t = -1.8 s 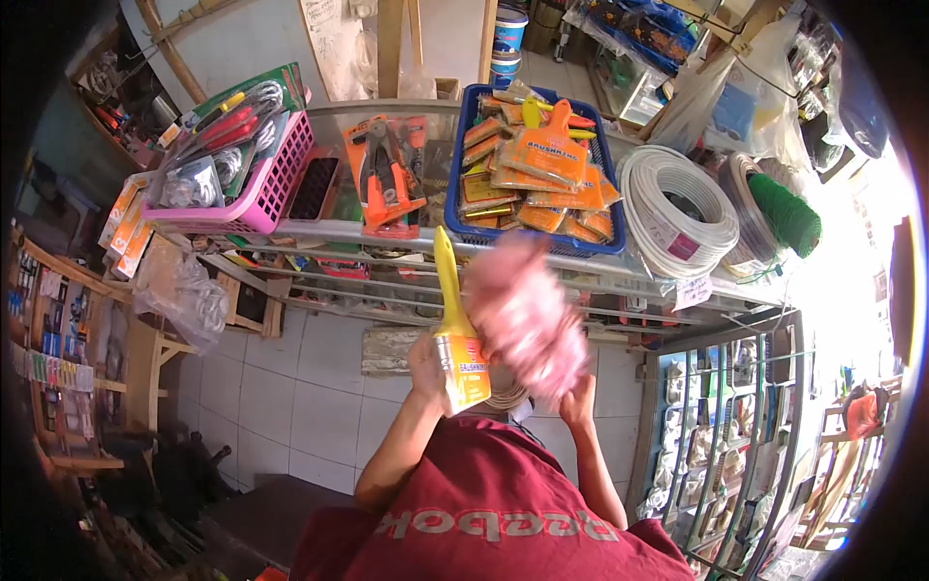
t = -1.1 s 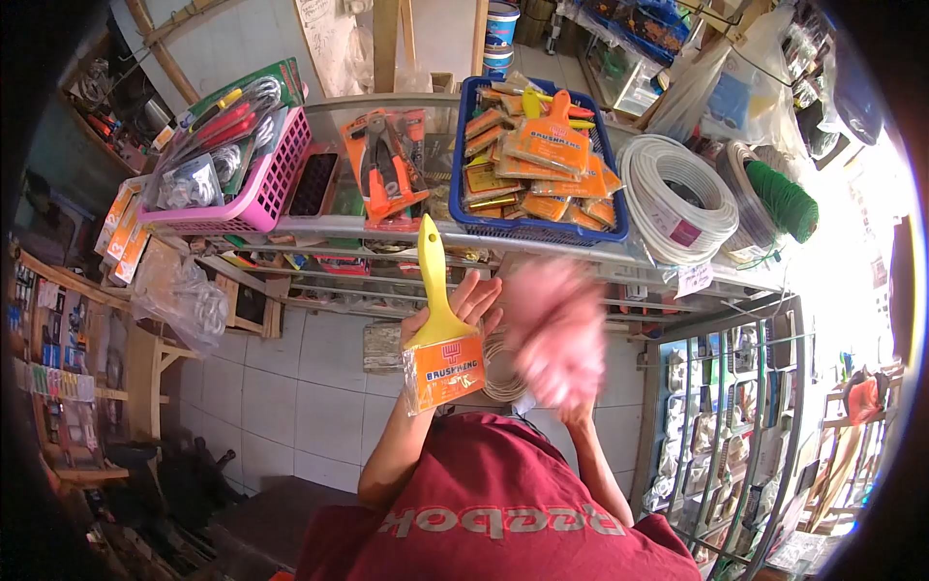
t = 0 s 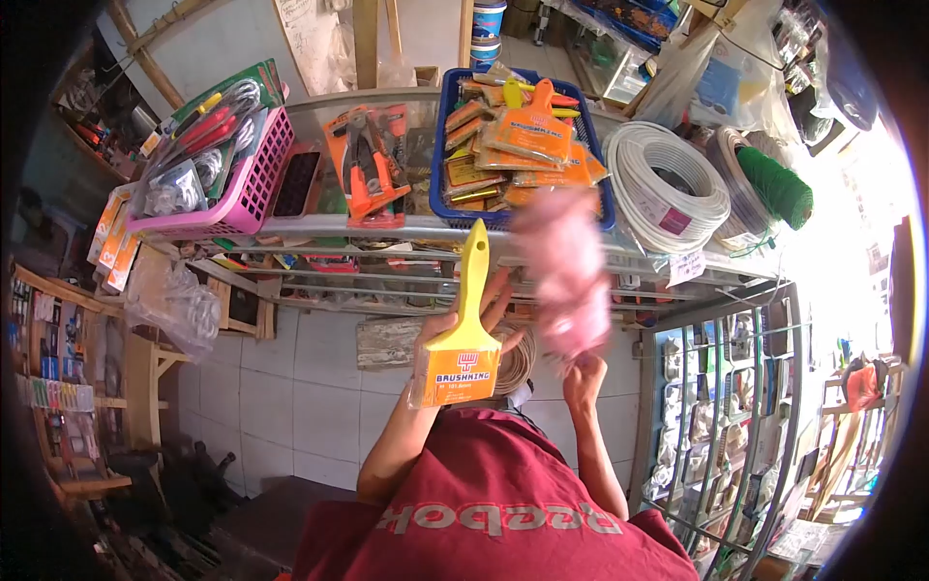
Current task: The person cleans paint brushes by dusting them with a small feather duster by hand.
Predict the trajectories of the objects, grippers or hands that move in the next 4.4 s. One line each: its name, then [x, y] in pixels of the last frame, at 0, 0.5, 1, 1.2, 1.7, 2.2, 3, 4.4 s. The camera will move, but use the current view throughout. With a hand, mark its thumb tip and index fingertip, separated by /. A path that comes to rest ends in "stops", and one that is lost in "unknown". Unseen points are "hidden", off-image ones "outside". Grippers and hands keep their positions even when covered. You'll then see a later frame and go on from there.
pink feather duster: [563, 279] [518, 314] [535, 321] [593, 272] [528, 304] [477, 366] [522, 351] [619, 388]
yellow-handled paint brush: [466, 328] [469, 355] [467, 366] [482, 338] [470, 352] [463, 284] [603, 208] hidden
left hand: [455, 317]/[484, 264] [468, 324]/[499, 287] [478, 331]/[508, 297] [483, 327]/[506, 286] [477, 324]/[491, 285] [457, 303]/[476, 266] [603, 202]/[591, 86] unknown
right hand: [570, 359]/[573, 366] [577, 362]/[582, 366] [574, 362]/[577, 367] [582, 353]/[587, 359] [571, 357]/[576, 365] [552, 383]/[555, 384] [553, 396]/[558, 401] [610, 379]/[614, 360]

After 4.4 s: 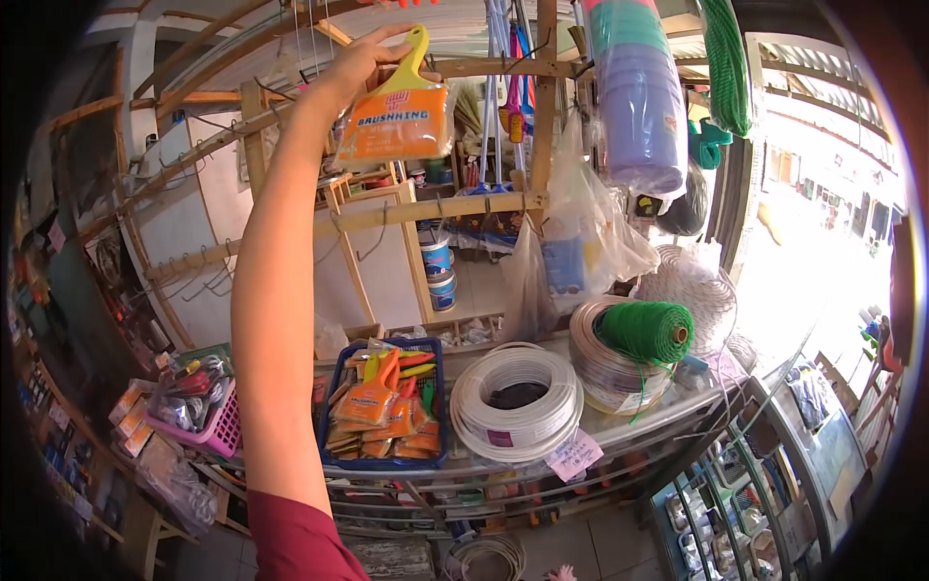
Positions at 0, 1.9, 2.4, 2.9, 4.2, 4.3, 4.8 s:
pink feather duster: [560, 574] hidden [581, 580] outside [598, 575] outside [565, 567]
yellow-handled paint brush: [402, 94] hidden [425, 142] [414, 287] [444, 265] stops

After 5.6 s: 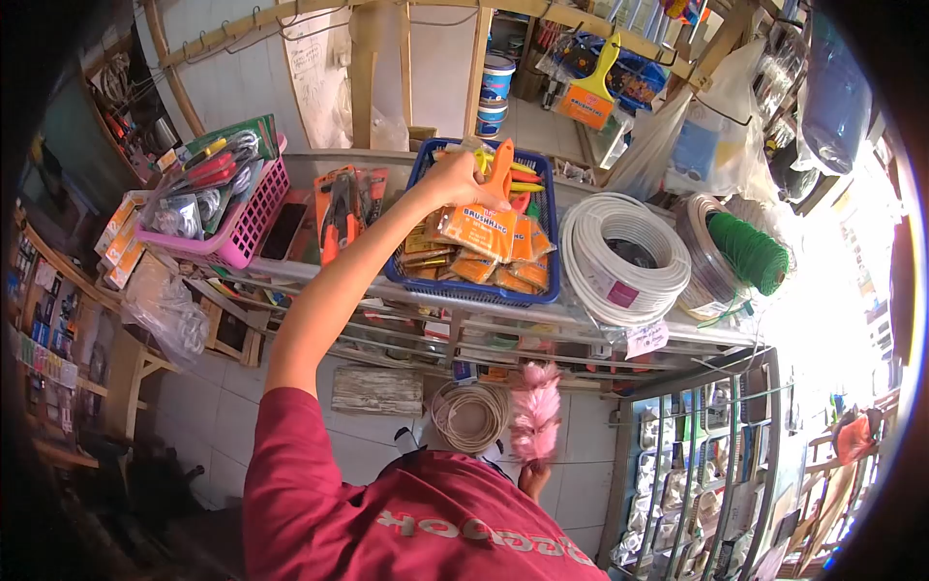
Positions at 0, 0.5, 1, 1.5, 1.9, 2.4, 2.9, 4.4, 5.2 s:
pink feather duster: [536, 414] [567, 354] [461, 324] [418, 365] [442, 326] [451, 327] [461, 342] [521, 350] [449, 380]
orange-handled paint brush: [485, 208] [361, 283] [244, 400] [246, 390] [268, 388] [266, 397] [269, 380] [352, 361] [364, 349]
left hand: [500, 210]/[469, 188] [372, 268]/[376, 241] [268, 396]/[268, 364] [277, 393]/[271, 357] [288, 390]/[285, 356] [297, 401]/[291, 364] [285, 383]/[287, 352] [369, 362]/[369, 339] [382, 357]/[410, 349]
right hand: [528, 461]/[530, 466] [512, 415]/[516, 417] [466, 402]/[468, 391] [451, 397]/[448, 388] [471, 396]/[469, 394] [474, 399]/[469, 390] [458, 413]/[455, 396] [503, 407]/[505, 394] [498, 416]/[500, 415]

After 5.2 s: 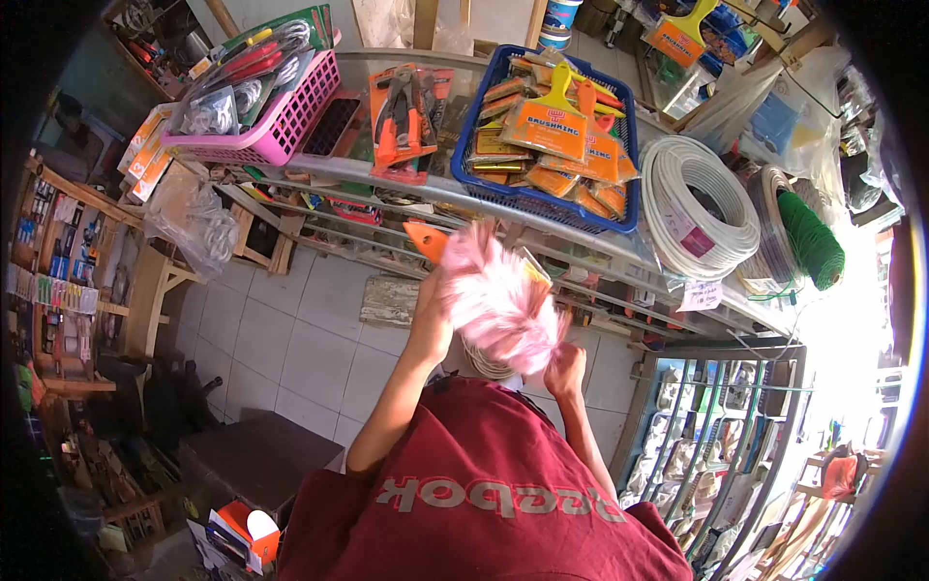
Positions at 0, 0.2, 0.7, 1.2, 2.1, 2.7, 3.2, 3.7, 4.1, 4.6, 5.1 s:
pink feather duster: [501, 301] [509, 300] [513, 316] [511, 326] [466, 281] [395, 305] [449, 315] [494, 302] [527, 337] [542, 355] [570, 329]
orange-handled paint brush: [438, 250] [433, 242] [473, 304] [472, 336] [337, 321] [340, 388] [524, 427] [540, 411] [536, 409] [569, 426] [584, 410]
left hand: [448, 264]/[476, 259] [450, 270]/[477, 266] [475, 300]/[481, 274] [472, 283]/[487, 289] [343, 258]/[370, 288] [332, 337]/[358, 352] [490, 394]/[529, 389] [533, 432]/[514, 414] [535, 437]/[512, 424] [568, 441]/[550, 426] [583, 433]/[562, 420]
right hand: [548, 347]/[549, 346] [547, 350]/[549, 352] [546, 356]/[551, 344] [556, 358]/[553, 346] [490, 321]/[491, 314] [456, 336]/[451, 311] [533, 372]/[521, 360] [563, 365]/[556, 359] [593, 361]/[585, 356] [608, 350]/[609, 354] [620, 338]/[612, 336]

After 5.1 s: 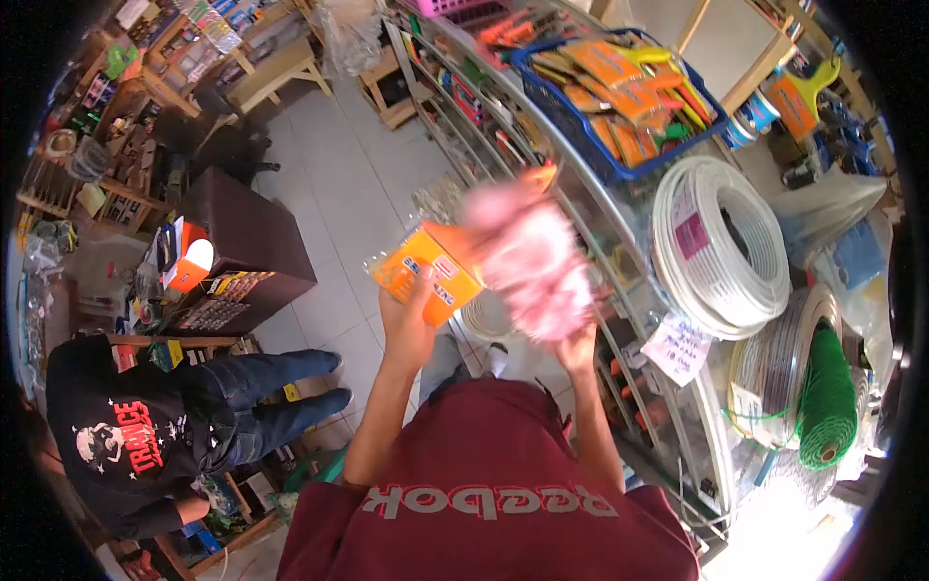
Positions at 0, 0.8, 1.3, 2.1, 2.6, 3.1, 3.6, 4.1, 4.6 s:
pink feather duster: [530, 261] [566, 231] [587, 190] [604, 140] [515, 193] [512, 219] [636, 173] [590, 181] [568, 182]
orange-handled paint brush: [447, 259] [475, 219] [425, 144] [475, 116] [485, 71] [484, 92] [473, 126] [481, 132] [481, 134]
left hand: [424, 269]/[424, 249] [448, 228]/[451, 216] [396, 154]/[403, 141] [452, 141]/[446, 120] [460, 129]/[448, 97] [470, 153]/[460, 124] [433, 140]/[436, 123] [431, 133]/[463, 121] [425, 138]/[453, 124]
right hand: [567, 312]/[562, 308] [568, 306]/[574, 286] [539, 257]/[550, 249] [567, 225]/[564, 227] [565, 242]/[574, 227] [562, 258]/[579, 237] [581, 251]/[585, 242] [584, 246]/[589, 229] [570, 245]/[574, 236]

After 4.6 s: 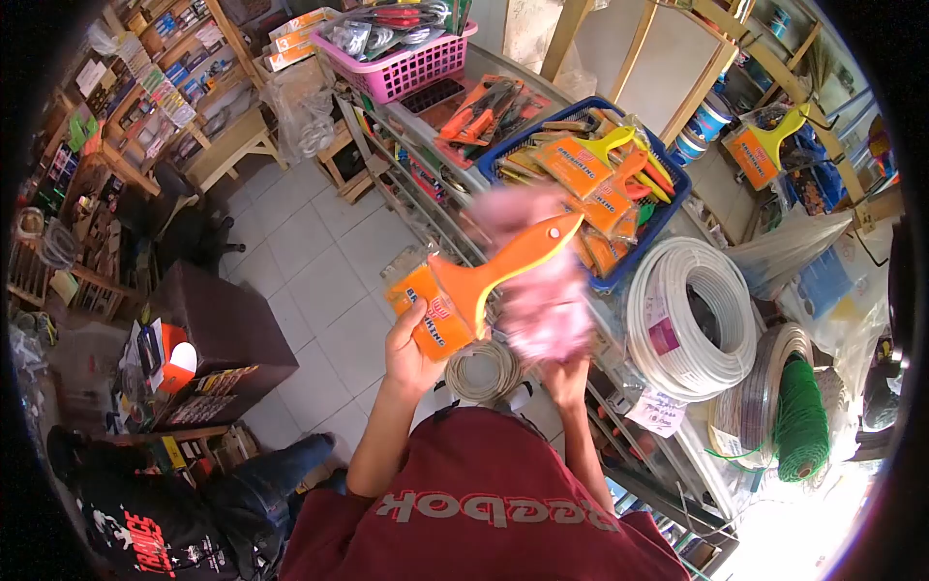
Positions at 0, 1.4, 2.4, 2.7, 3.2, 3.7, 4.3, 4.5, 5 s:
pink feather duster: [543, 288] [507, 349] [541, 347] [545, 343] [533, 350] [536, 354] [542, 356] [550, 357] [549, 373]
orange-handled paint brush: [466, 288] [589, 204] [772, 122] [773, 130] [792, 161] [786, 173] [772, 176] [775, 169] [789, 159]
left hand: [413, 299]/[437, 277] [519, 209]/[542, 184] [735, 92]/[753, 95] [732, 93]/[751, 97] [765, 142]/[770, 132] [746, 158]/[758, 141] [757, 184]/[726, 164] [770, 179]/[728, 111] [812, 153]/[804, 110]
right hand: [551, 350]/[554, 338] [536, 390]/[544, 391] [573, 391]/[574, 382] [573, 389]/[577, 376] [562, 402]/[571, 400] [559, 406]/[571, 406] [558, 410]/[566, 412] [563, 412]/[569, 414] [565, 415]/[570, 417]

